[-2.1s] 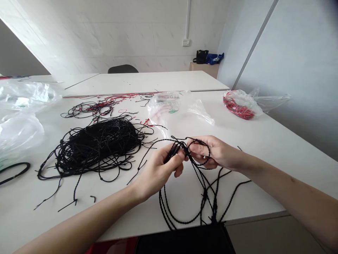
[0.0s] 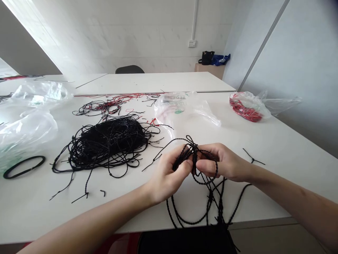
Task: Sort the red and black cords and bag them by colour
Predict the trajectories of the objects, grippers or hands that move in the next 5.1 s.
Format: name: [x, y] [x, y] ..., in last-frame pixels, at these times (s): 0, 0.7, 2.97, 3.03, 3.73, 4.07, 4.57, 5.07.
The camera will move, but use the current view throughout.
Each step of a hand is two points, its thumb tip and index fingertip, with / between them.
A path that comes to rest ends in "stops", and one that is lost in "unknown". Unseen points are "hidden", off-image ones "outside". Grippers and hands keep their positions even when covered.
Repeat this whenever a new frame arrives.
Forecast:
bundle of black cord loops: [196, 189] [196, 189] [191, 171] [191, 171] [198, 191] [200, 193] [199, 191] [195, 187]
black knotted cord: hidden hidden hidden hidden hidden hidden [206, 158] [202, 149]
left hand: [192, 160]/[195, 166] [193, 164]/[194, 169] [194, 183]/[196, 180] [195, 183]/[196, 179] [190, 162]/[191, 172] [194, 163]/[193, 177] [197, 162]/[193, 170] [190, 155]/[184, 166]

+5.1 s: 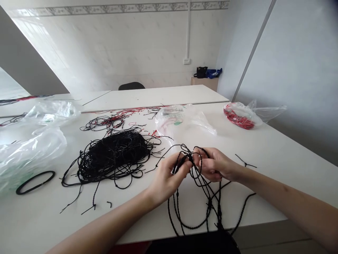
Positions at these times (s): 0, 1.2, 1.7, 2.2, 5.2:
bundle of black cord loops: [195, 192] [189, 193] [189, 195] [185, 203] [186, 168]
black knotted cord: [200, 157] [235, 133] [204, 144] [198, 150] hidden
left hand: [190, 163]/[185, 174] [169, 143]/[179, 145] [182, 151]/[190, 149] [187, 157]/[192, 167] [169, 152]/[172, 149]
right hand: [199, 164]/[200, 164] [239, 129]/[240, 130] [199, 148]/[189, 151] [184, 161]/[181, 171] [185, 180]/[184, 169]

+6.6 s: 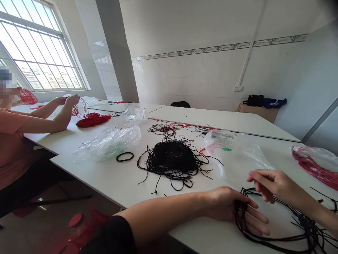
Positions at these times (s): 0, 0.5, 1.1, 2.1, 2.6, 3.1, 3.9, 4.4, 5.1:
bundle of black cord loops: [277, 215] [240, 223] [259, 210] [278, 222] [275, 220] [273, 219] [281, 209] [285, 209] [291, 212]
black knotted cord: hidden hidden [177, 118] hidden hidden hidden [265, 176] [273, 178] [268, 177]
left hand: [249, 203]/[261, 211] [248, 191]/[263, 206] [249, 212]/[264, 226] [251, 208]/[260, 218] [252, 210]/[259, 218] [248, 203]/[254, 207] [248, 178]/[253, 183] [252, 179]/[252, 185] [262, 179]/[259, 187]
right hand: [250, 170]/[249, 182] [167, 152]/[169, 151] [176, 101]/[178, 104] unknown

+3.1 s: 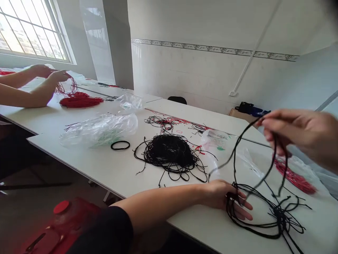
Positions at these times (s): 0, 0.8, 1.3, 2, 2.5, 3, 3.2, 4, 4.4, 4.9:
bundle of black cord loops: [261, 212] [268, 203] [272, 204] [277, 206] [270, 203] [266, 203] [267, 203] [240, 194] [242, 195] [246, 197]
black knotted cord: hidden [258, 175] [264, 178] [261, 176] [254, 177] [251, 177] [252, 176] hidden hidden hidden
left hand: [241, 197]/[246, 201] [243, 176]/[247, 180] [247, 177]/[246, 182] [256, 178]/[252, 184] [259, 183]/[251, 187] [252, 181]/[246, 184] [252, 181]/[246, 185] [244, 197]/[240, 196] [247, 200]/[241, 197] [246, 197]/[241, 195]

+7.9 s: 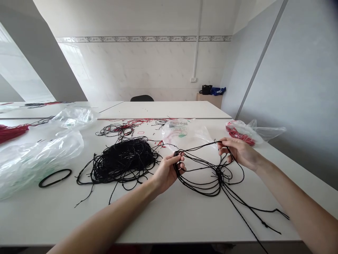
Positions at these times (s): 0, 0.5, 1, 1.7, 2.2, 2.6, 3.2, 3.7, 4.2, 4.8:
bundle of black cord loops: [205, 176] [205, 178] [205, 181] [201, 188] [189, 198] [197, 188] [198, 185] [202, 177] [204, 173] [203, 173]
black knotted cord: hidden hidden hidden hidden hidden [131, 131] [169, 145] [209, 152] [213, 157] [213, 142]
left hand: [182, 156]/[183, 156] [180, 158]/[179, 161] [181, 164]/[182, 165] [187, 171]/[189, 173] [184, 174]/[187, 175] [183, 174]/[187, 173] [179, 167]/[181, 168] [178, 158]/[180, 156] [177, 152]/[179, 152] [177, 151]/[178, 155]
right hand: [222, 142]/[219, 144] [245, 134]/[246, 133] [233, 141]/[235, 144] [185, 156]/[184, 154] [137, 152]/[137, 150] [120, 121]/[125, 120] [169, 140]/[179, 145] [227, 155]/[232, 158] [231, 162]/[235, 162] [229, 135]/[227, 138]

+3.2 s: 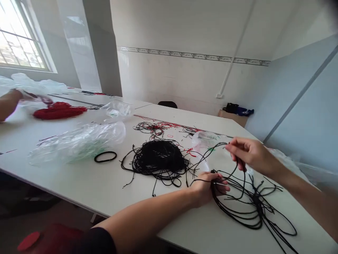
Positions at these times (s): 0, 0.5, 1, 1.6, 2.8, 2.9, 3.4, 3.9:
bundle of black cord loops: [243, 201] [244, 194] [247, 191] [247, 190] [243, 189] [242, 189] [241, 189] [239, 190]
black knotted cord: [222, 152] [255, 170] [260, 177] [261, 161] [260, 163] [259, 163] [261, 165] hidden
left hand: [218, 175]/[222, 177] [216, 167]/[219, 165] [218, 160]/[220, 161] [219, 159]/[220, 164] [215, 162]/[216, 164] [214, 162]/[215, 164] stops
right hand: [226, 146]/[232, 154] [278, 179]/[285, 184] [283, 188]/[288, 190] [280, 159]/[275, 162] [275, 161]/[273, 165] [278, 158]/[276, 162] [300, 158]/[299, 160] [253, 179]/[246, 176]

